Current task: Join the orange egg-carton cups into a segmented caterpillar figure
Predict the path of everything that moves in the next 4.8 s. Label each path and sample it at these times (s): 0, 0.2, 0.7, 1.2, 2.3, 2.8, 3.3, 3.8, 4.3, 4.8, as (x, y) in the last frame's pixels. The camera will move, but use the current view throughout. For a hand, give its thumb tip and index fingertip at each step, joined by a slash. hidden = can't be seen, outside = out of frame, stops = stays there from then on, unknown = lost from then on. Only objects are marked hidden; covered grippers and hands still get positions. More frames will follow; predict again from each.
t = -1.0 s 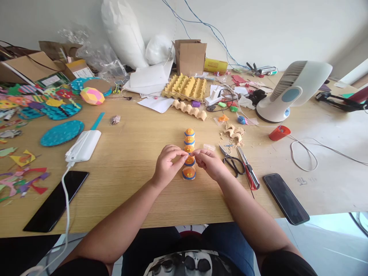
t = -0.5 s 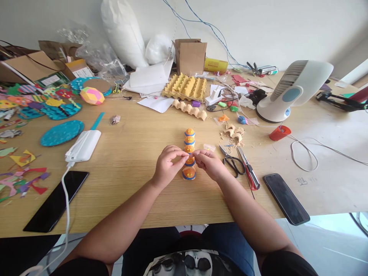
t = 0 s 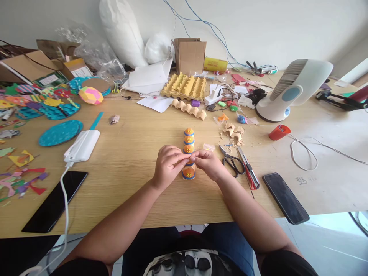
right hand: (190, 158)/(191, 159) (191, 157)/(192, 160) (192, 154)/(192, 159) (190, 157)/(191, 159) (191, 155)/(193, 159) (192, 154)/(194, 158) (195, 150)/(192, 156) (190, 155)/(192, 156) stops

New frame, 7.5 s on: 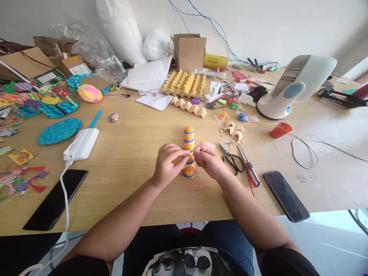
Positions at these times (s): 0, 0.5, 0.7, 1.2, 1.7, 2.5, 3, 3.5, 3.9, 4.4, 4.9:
tiny clay piece: (191, 153) (191, 153) (192, 153) (190, 154) (189, 154) (190, 154) (189, 153) (189, 153) (190, 153) (190, 153) (199, 142)
left hand: (188, 155)/(190, 153) (188, 156)/(190, 153) (188, 156)/(190, 153) (189, 155)/(189, 157) (188, 155)/(189, 155) (189, 155)/(189, 154) (188, 154)/(188, 154) (187, 154)/(189, 154) (188, 155)/(189, 155) (187, 154)/(189, 155) (175, 144)/(177, 141)
right hand: (194, 151)/(196, 154) (193, 151)/(193, 154) (194, 150)/(193, 156) (190, 153)/(190, 160) (189, 154)/(190, 156) (190, 154)/(192, 154) (190, 155)/(192, 156) (190, 155)/(191, 155) (190, 155)/(191, 155) (190, 154)/(191, 156) (197, 140)/(200, 144)

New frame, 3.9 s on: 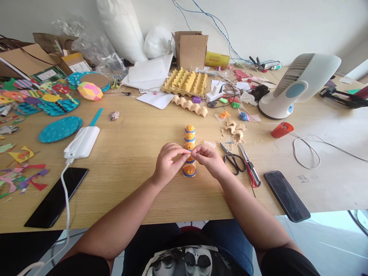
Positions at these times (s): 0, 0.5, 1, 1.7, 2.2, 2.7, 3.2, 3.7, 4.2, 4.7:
tiny clay piece: (191, 153) (191, 153) (200, 141) (194, 130) (190, 129) stops
left hand: (189, 154)/(190, 154) (188, 153)/(190, 154) (176, 143)/(178, 140) (183, 125)/(183, 123) (188, 128)/(188, 126) stops
right hand: (191, 154)/(192, 154) (191, 153)/(192, 155) (199, 139)/(201, 143) (194, 129)/(195, 131) (192, 129)/(193, 130) stops

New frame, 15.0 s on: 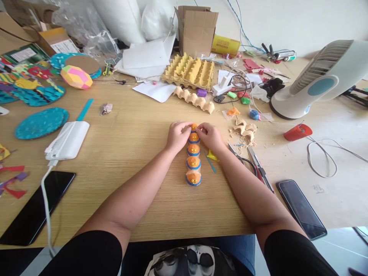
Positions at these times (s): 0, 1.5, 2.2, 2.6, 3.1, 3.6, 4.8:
left hand: (189, 128)/(193, 124) (193, 130)/(194, 125) (191, 128)/(194, 125) (191, 128)/(193, 125) (190, 128)/(194, 125) (190, 128)/(193, 125) (176, 140)/(172, 133)
right hand: (196, 130)/(197, 132) (197, 130)/(199, 131) (195, 128)/(200, 127) (194, 131)/(200, 127) (195, 129)/(201, 126) (197, 131)/(201, 126) (212, 167)/(216, 165)

